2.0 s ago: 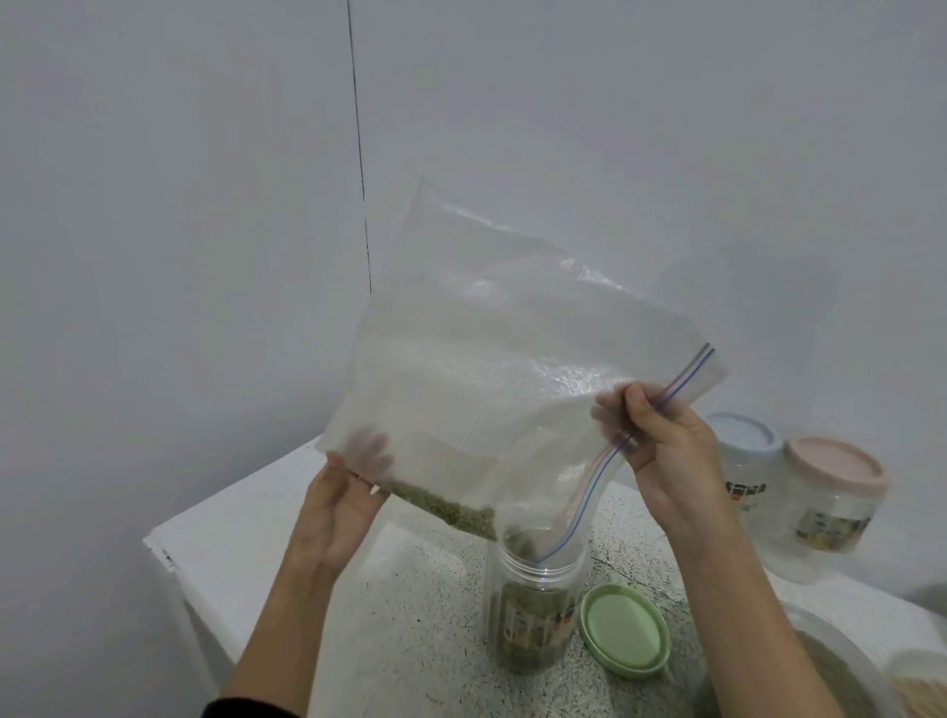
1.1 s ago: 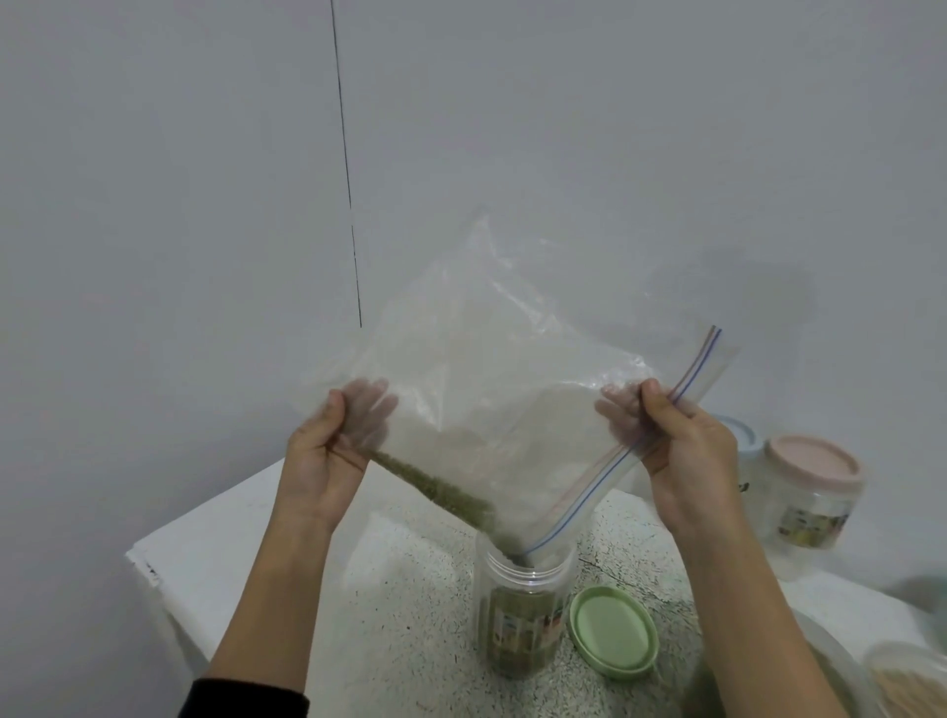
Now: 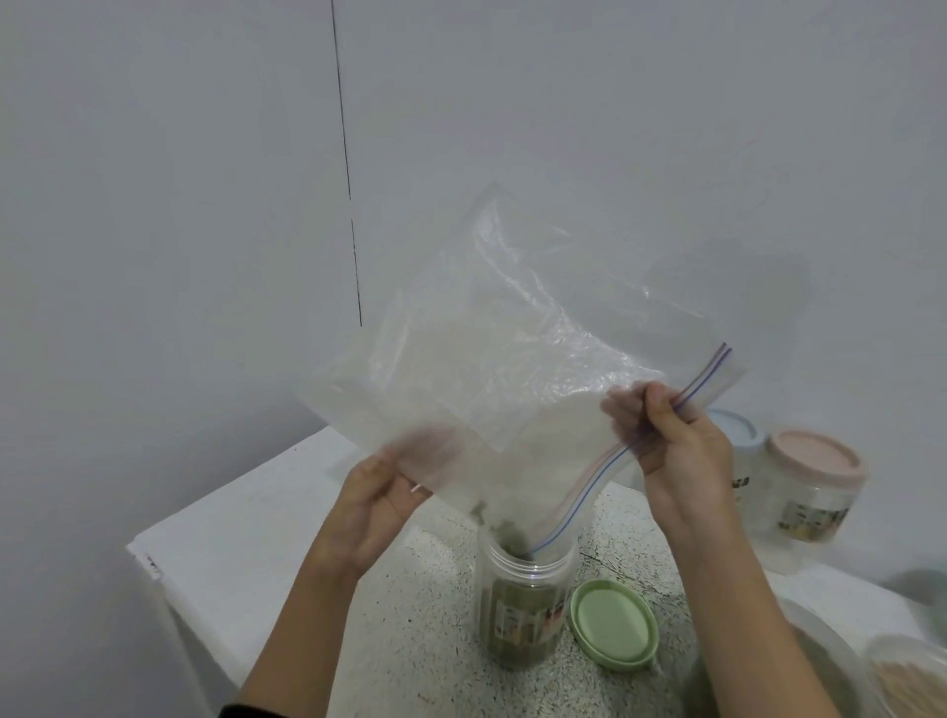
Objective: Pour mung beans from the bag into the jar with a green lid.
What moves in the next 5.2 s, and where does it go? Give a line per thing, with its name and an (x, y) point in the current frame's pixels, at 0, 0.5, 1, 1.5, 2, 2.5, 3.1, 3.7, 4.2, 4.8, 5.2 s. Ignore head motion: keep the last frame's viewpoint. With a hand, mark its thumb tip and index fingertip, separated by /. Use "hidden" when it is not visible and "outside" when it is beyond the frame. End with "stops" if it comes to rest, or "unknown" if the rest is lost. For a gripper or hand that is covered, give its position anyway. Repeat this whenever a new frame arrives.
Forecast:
clear zip bag for mung beans: (518, 378) (520, 380) (524, 380) (527, 378) (529, 378) (533, 389) (532, 400) (550, 393) (539, 396) (557, 397) (532, 375)
left hand: (404, 445)/(439, 428) (496, 511)/(494, 486) (490, 500)/(492, 484) (497, 489)/(507, 469) (496, 494)/(474, 484) (486, 488)/(483, 478) (514, 500)/(498, 483) (509, 521)/(499, 482) (516, 501)/(505, 480) (487, 451)/(488, 412) (395, 361)/(413, 350)
right hand: (652, 386)/(634, 385) (655, 383)/(640, 383) (655, 377)/(643, 381) (657, 378)/(646, 378) (658, 376)/(645, 376) (661, 381)/(650, 380) (653, 380)/(643, 380) (668, 378)/(663, 376) (660, 383)/(652, 382) (669, 387)/(662, 384) (658, 387)/(642, 382)

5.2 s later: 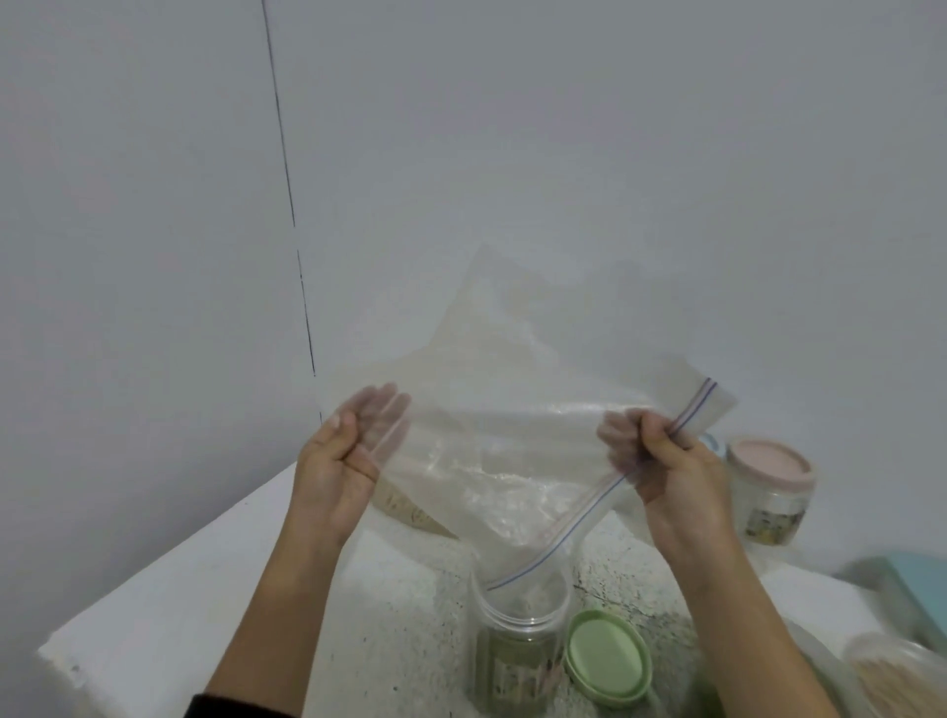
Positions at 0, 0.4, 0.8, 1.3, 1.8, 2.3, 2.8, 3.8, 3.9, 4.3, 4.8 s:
clear zip bag for mung beans: (518, 415) (541, 395) (872, 346) outside outside outside outside outside stops
green jar lid: (608, 657) (608, 657) (608, 657) (608, 657) (608, 657) (608, 657) (608, 657) (608, 657) (607, 663) (595, 520) (503, 569)
left hand: (370, 411)/(387, 394) (385, 358)/(401, 333) (628, 363)/(605, 321) outside outside outside outside (580, 619)/(500, 509) (573, 630)/(499, 515) (555, 672)/(485, 513) (529, 666)/(493, 521)
right hand: (641, 417)/(624, 412) (726, 373)/(713, 359) outside outside outside outside outside (605, 692)/(574, 587) (597, 717)/(565, 596) (561, 526)/(602, 478) (524, 611)/(492, 536)

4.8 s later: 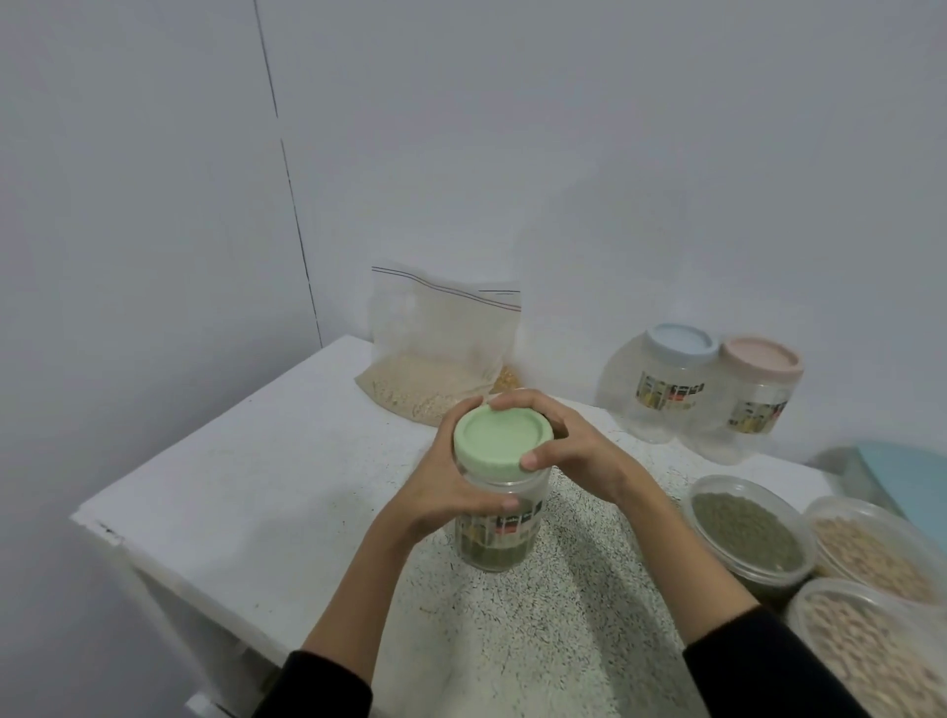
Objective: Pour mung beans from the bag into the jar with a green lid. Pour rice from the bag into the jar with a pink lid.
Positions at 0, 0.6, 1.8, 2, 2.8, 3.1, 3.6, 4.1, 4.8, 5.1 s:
clear jar with green lid: (500, 506) (499, 502) (597, 461) (701, 461) (788, 470) stops
green jar lid: (502, 440) (498, 430) (600, 401) (712, 399) (811, 427) stops
clear jar with pink lid: (744, 412) (744, 412) (744, 412) (744, 412) (744, 412) (756, 400) (721, 281) (526, 440) (517, 487) (514, 485)
pink jar lid: (761, 358) (761, 358) (761, 358) (761, 358) (761, 358) (764, 350) (737, 208) (528, 383) (517, 421) (516, 419)
left hand: (525, 515)/(492, 402) (511, 502)/(495, 394) (613, 461)/(569, 371) (615, 406)/(584, 365) (594, 352)/(596, 340) (575, 347)/(581, 337) (656, 329)/(622, 264) (565, 441)/(509, 368) (548, 483)/(497, 407) (545, 485)/(499, 403)
right hand: (522, 469)/(491, 412) (482, 464)/(495, 404) (580, 426)/(591, 362) (687, 424)/(700, 372) (733, 364)/(792, 322) (733, 369)/(789, 332) (685, 254)/(771, 144) (487, 416)/(552, 344) (537, 431)/(530, 405) (546, 419)/(536, 405)

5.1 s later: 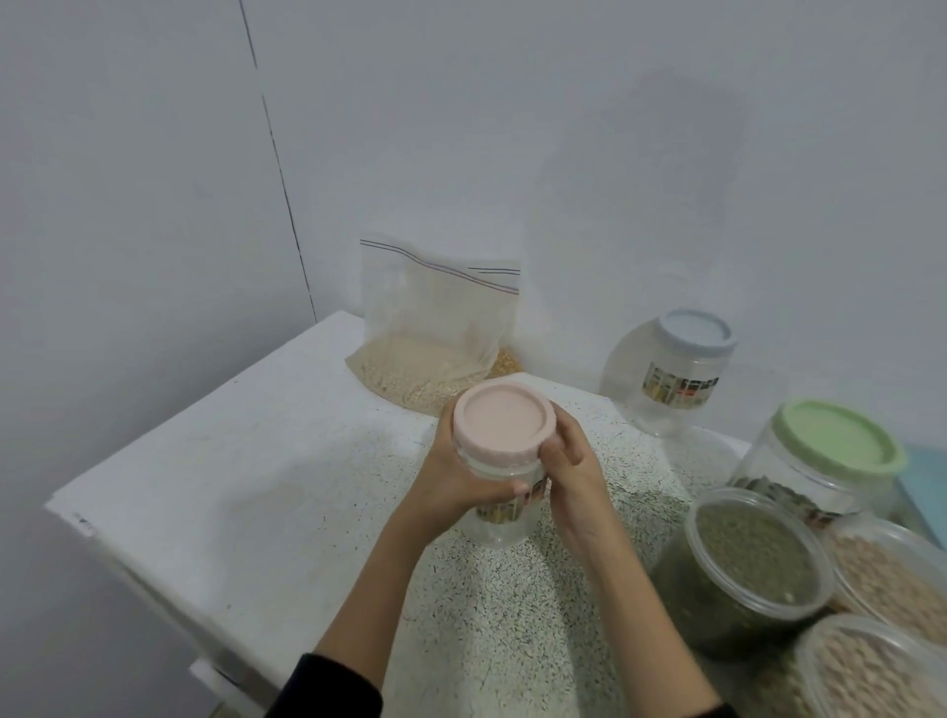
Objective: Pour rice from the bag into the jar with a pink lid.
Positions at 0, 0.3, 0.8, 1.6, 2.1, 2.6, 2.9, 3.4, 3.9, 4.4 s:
clear jar with pink lid: (503, 489) (505, 491) (487, 476) (486, 465) stops
pink jar lid: (505, 422) (507, 425) (589, 332) (563, 502) stops
clear zip bag of rice: (434, 333) (434, 333) (434, 333) (434, 333) (426, 339) (412, 342) (398, 345) (385, 352) stops
left hand: (533, 497)/(489, 400) (534, 502)/(492, 397) (507, 503)/(469, 401) (437, 501)/(420, 392) (376, 274)/(385, 256) (405, 273)/(408, 273) (383, 278)/(374, 277) (391, 266)/(385, 277) (371, 265)/(374, 271) (371, 318)/(370, 302)
right hand: (535, 429)/(530, 402) (502, 469)/(520, 380) (554, 385)/(595, 283) (540, 472)/(533, 411) (465, 273)/(477, 251) (448, 276)/(430, 281) (425, 265)/(415, 267) (404, 281)/(408, 273) (388, 286)/(385, 290) (411, 288)/(411, 288)

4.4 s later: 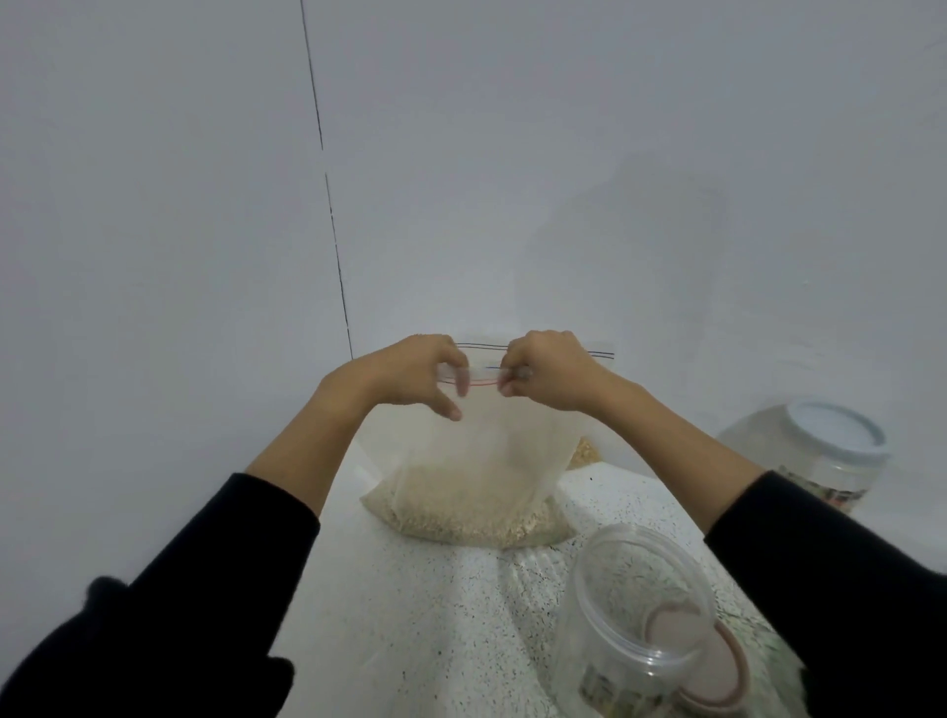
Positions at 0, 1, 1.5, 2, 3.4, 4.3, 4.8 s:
clear zip bag of rice: (473, 459) (475, 454) (465, 444) (452, 343) (448, 353) (490, 426) (497, 399)
left hand: (461, 418)/(459, 399) (386, 363)/(371, 369) (407, 337)/(399, 333) (324, 385)/(289, 396) (349, 327)/(360, 328) (360, 351)/(355, 350) (358, 318)/(336, 300)
right hand: (502, 381)/(501, 381) (498, 394)/(514, 380) (456, 365)/(459, 376) (427, 219)/(436, 236) (512, 201)/(521, 224) (599, 310)/(595, 322) (631, 293)/(622, 300)

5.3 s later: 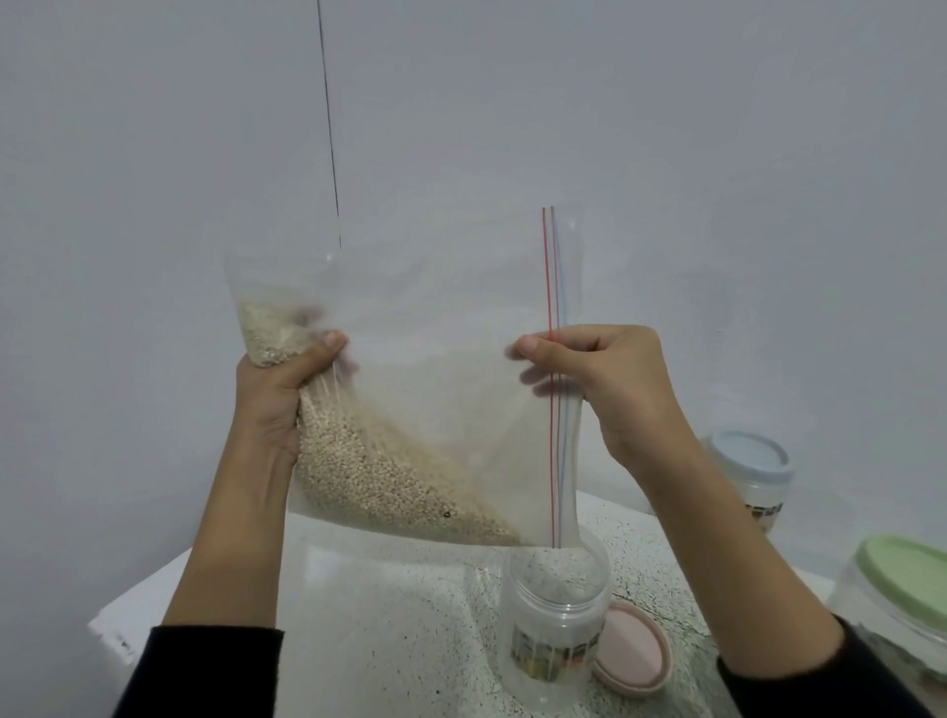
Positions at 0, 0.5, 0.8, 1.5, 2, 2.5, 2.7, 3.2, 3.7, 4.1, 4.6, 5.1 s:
clear zip bag of rice: (422, 388) (423, 387) (425, 382) (434, 383) (442, 386) (446, 385) (446, 386) (451, 382) (449, 377) (445, 375) stops
left hand: (339, 339)/(322, 311) (346, 329)/(328, 303) (347, 323)/(327, 294) (351, 316)/(332, 289) (355, 318)/(338, 296) (363, 313)/(343, 285) (364, 311)/(345, 284) (369, 307)/(346, 278) (366, 300)/(344, 268) (370, 298)/(346, 263) (364, 297)/(344, 261) (366, 293)/(352, 257)
right hand: (522, 342)/(520, 346) (527, 347)/(527, 347) (528, 346)/(529, 346) (539, 352)/(534, 349) (550, 358)/(542, 349) (554, 360)/(543, 349) (554, 359)/(543, 349) (559, 354)/(551, 347) (553, 350)/(548, 341) stops

